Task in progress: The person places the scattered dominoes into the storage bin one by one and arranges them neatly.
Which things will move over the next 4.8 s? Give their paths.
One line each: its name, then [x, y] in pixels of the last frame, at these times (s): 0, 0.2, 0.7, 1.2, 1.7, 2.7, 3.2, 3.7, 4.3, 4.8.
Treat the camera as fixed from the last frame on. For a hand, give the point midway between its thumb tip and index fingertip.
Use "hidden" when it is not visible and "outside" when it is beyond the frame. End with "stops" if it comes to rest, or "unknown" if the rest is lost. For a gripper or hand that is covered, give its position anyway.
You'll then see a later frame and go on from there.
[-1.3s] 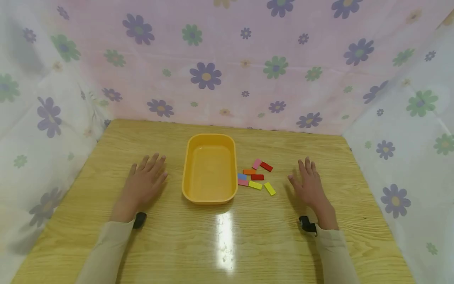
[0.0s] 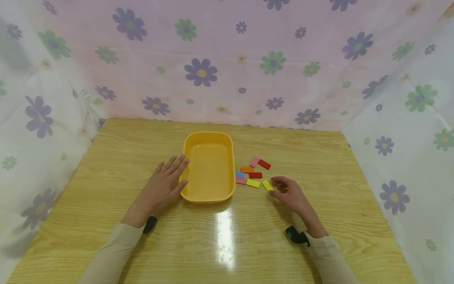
yellow domino: [267, 185] [268, 186] [267, 186] [267, 186] [268, 183] [267, 179] [262, 177] [256, 175] [244, 168] [234, 160]
right hand: [265, 186] [264, 187] [263, 189] [263, 189] [263, 185] [265, 178] [263, 175] [258, 173] [245, 166] [235, 158]

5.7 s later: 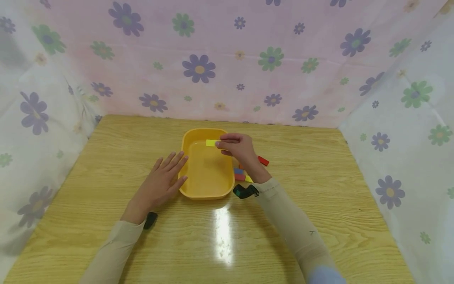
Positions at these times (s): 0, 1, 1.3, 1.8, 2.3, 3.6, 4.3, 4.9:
yellow domino: [213, 143] [200, 145] stops
right hand: [213, 140] [199, 142] [199, 145] [199, 145] [200, 145] [223, 125] [254, 141] [261, 151]

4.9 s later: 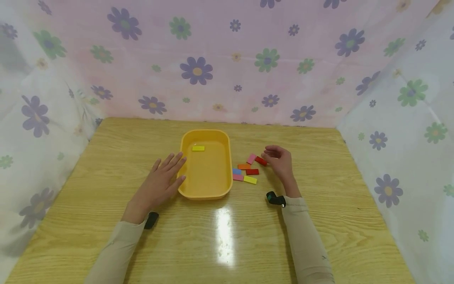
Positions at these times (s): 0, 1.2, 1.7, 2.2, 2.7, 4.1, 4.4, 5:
red domino: [261, 161] [261, 161] [261, 161] [263, 161] [262, 162] [245, 167] [239, 167] [231, 161]
right hand: [259, 152] [257, 162] [257, 162] [259, 162] [258, 163] [245, 165] [241, 165] [233, 159]

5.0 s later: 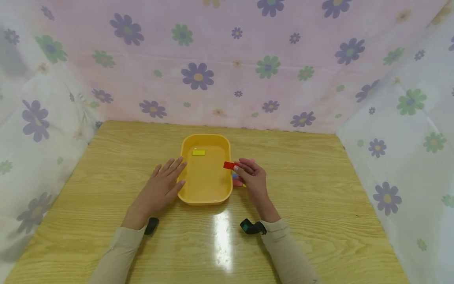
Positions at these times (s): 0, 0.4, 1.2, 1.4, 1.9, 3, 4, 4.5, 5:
red domino: [231, 166] [225, 162] [204, 148] [201, 148] [201, 158] stops
right hand: [233, 164] [227, 160] [203, 144] [200, 145] [200, 154] [199, 155] [201, 148] [226, 128] [250, 144]

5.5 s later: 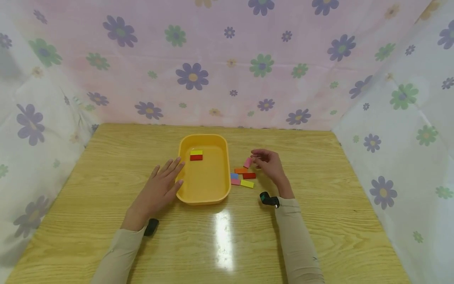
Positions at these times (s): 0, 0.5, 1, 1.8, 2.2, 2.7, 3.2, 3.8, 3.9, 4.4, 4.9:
pink domino: [248, 162] [248, 162] [246, 163] [246, 164] [249, 162] [252, 163] [255, 164] [251, 165] [249, 165] [240, 166] [225, 165]
right hand: [248, 155] [244, 161] [244, 163] [242, 165] [245, 164] [248, 164] [252, 162] [250, 163] [249, 163] [241, 165] [226, 163]

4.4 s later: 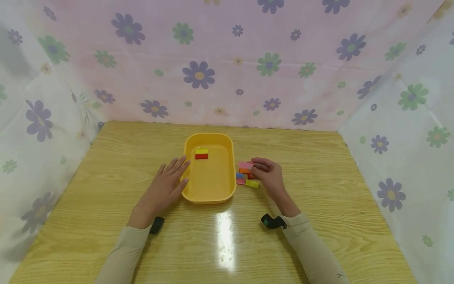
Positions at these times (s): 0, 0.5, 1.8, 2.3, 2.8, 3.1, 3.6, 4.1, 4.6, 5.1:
pink domino: [245, 166] [231, 165] [198, 149] [200, 159] stops
right hand: [246, 164] [231, 163] [199, 147] [200, 154] [202, 157] [201, 157] [201, 157] [201, 152] [218, 134] [243, 152]

